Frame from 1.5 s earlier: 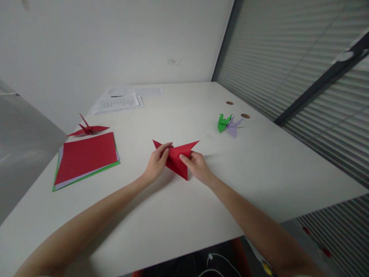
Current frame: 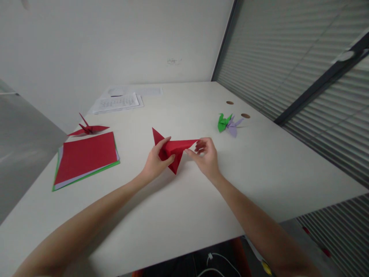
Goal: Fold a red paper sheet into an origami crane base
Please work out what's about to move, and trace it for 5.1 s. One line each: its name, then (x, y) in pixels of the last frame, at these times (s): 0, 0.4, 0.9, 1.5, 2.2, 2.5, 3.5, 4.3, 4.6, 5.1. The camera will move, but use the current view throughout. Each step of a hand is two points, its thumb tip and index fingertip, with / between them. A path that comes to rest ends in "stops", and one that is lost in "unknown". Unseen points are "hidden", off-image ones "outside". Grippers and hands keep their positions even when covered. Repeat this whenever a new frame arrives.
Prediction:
red folded origami paper: (172, 151) (171, 152) (174, 153) (175, 154) (180, 158) (180, 157) (181, 163) (181, 168) (184, 169) (180, 171)
left hand: (174, 156)/(171, 138) (172, 157)/(171, 138) (175, 157)/(176, 141) (174, 154)/(177, 142) (175, 156)/(179, 148) (176, 156)/(182, 150) (171, 162)/(176, 157) (179, 162)/(177, 164) (181, 163)/(175, 167) (176, 158)/(178, 157)
right hand: (185, 150)/(192, 141) (182, 158)/(179, 148) (186, 152)/(182, 147) (186, 154)/(181, 150) (182, 168)/(179, 152) (184, 164)/(180, 154) (185, 158)/(182, 156) (181, 159)/(181, 161) (184, 157)/(182, 162) (183, 160)/(180, 159)

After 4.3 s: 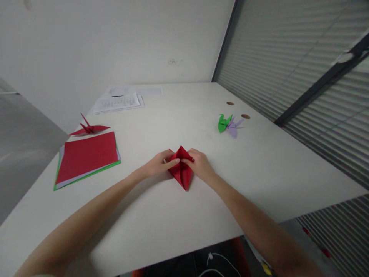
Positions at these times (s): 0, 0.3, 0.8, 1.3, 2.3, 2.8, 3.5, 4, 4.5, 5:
red folded origami paper: (182, 168) (184, 169) (180, 171) (176, 169) (170, 171) (170, 173) (172, 176) (172, 177) (171, 178) (173, 170)
left hand: (179, 162)/(178, 164) (182, 163)/(176, 167) (177, 158)/(178, 157) (167, 156)/(174, 154) (167, 155)/(169, 156) (176, 154)/(174, 158) (177, 154)/(175, 158) (176, 154)/(176, 158) (178, 151)/(176, 155) (175, 154)/(174, 164)
right hand: (182, 159)/(182, 161) (185, 157)/(182, 161) (184, 160)/(181, 159) (182, 162)/(184, 162) (175, 165)/(180, 166) (175, 161)/(176, 158) (178, 157)/(177, 158) (176, 160)/(177, 159) (174, 162)/(176, 160) (179, 157)/(181, 157)

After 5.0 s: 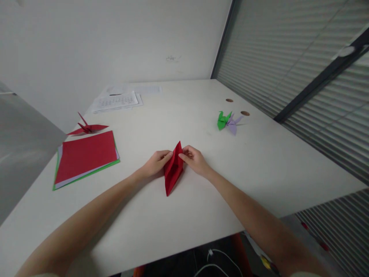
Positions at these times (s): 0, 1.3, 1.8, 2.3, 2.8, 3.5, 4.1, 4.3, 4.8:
red folded origami paper: (173, 168) (176, 161) (176, 164) (176, 163) (179, 164) (179, 151) (178, 150) (179, 154) (178, 150)
left hand: (175, 152)/(174, 162) (173, 153)/(171, 154) (175, 156)/(176, 153) (171, 157)/(174, 147) (181, 167)/(182, 160) (180, 162)/(169, 141) (174, 157)/(177, 152) (174, 158)/(178, 156) (175, 156)/(178, 148)
right hand: (179, 155)/(181, 155) (179, 158)/(178, 153) (178, 158)/(176, 156) (181, 157)/(178, 148) (182, 158)/(178, 152) (186, 149)/(186, 149) (187, 152)/(185, 149) stops

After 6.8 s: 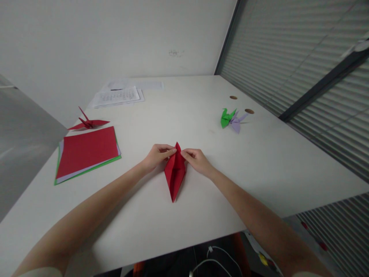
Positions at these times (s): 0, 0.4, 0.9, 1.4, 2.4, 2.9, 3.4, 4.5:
red folded origami paper: (175, 172) (174, 175) (174, 177) (176, 178) (176, 178) (174, 180) stops

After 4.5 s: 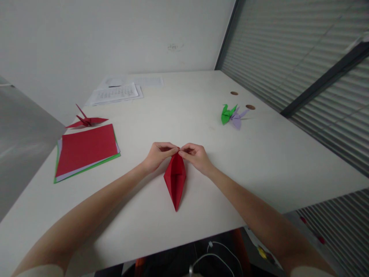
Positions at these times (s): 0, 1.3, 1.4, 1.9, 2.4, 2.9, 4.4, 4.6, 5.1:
red folded origami paper: (175, 178) (190, 167) (192, 167) (190, 165) (192, 165) (193, 164) (199, 146) (193, 145) (191, 149)
left hand: (180, 150)/(179, 151) (184, 161)/(185, 153) (186, 164)/(187, 153) (197, 183)/(194, 155) (198, 185)/(192, 160) (197, 186)/(190, 162) (192, 162)/(179, 142) (191, 162)/(182, 143) (184, 160)/(183, 147)
right hand: (178, 153)/(180, 152) (185, 146)/(184, 149) (185, 146)/(184, 149) (188, 145)/(185, 141) (190, 145)/(186, 144) (191, 147)/(189, 143) (211, 143)/(214, 135) (202, 145)/(204, 143) (192, 151)/(194, 146)

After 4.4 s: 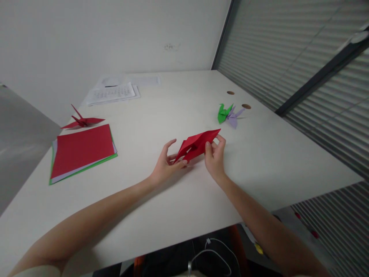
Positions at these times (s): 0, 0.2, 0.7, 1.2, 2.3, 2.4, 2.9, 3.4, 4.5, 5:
red folded origami paper: (195, 145) (190, 145) (188, 149) (179, 149) (183, 159) stops
left hand: (189, 161)/(177, 142) (188, 161)/(179, 142) (181, 159)/(181, 146) (179, 158)/(176, 157) (177, 157)/(179, 152) (176, 156)/(179, 152) (178, 153)/(177, 151) (179, 155)/(177, 151) (178, 153)/(177, 153) (175, 156)/(177, 157)
right hand: (208, 142)/(210, 134) (198, 144)/(201, 142) (189, 150)/(191, 145) (187, 158)/(182, 150) (187, 157)/(186, 148) (187, 157)/(188, 147) (189, 153)/(190, 153) (191, 150)/(192, 151) (191, 150)/(193, 151) (190, 156)/(191, 155)

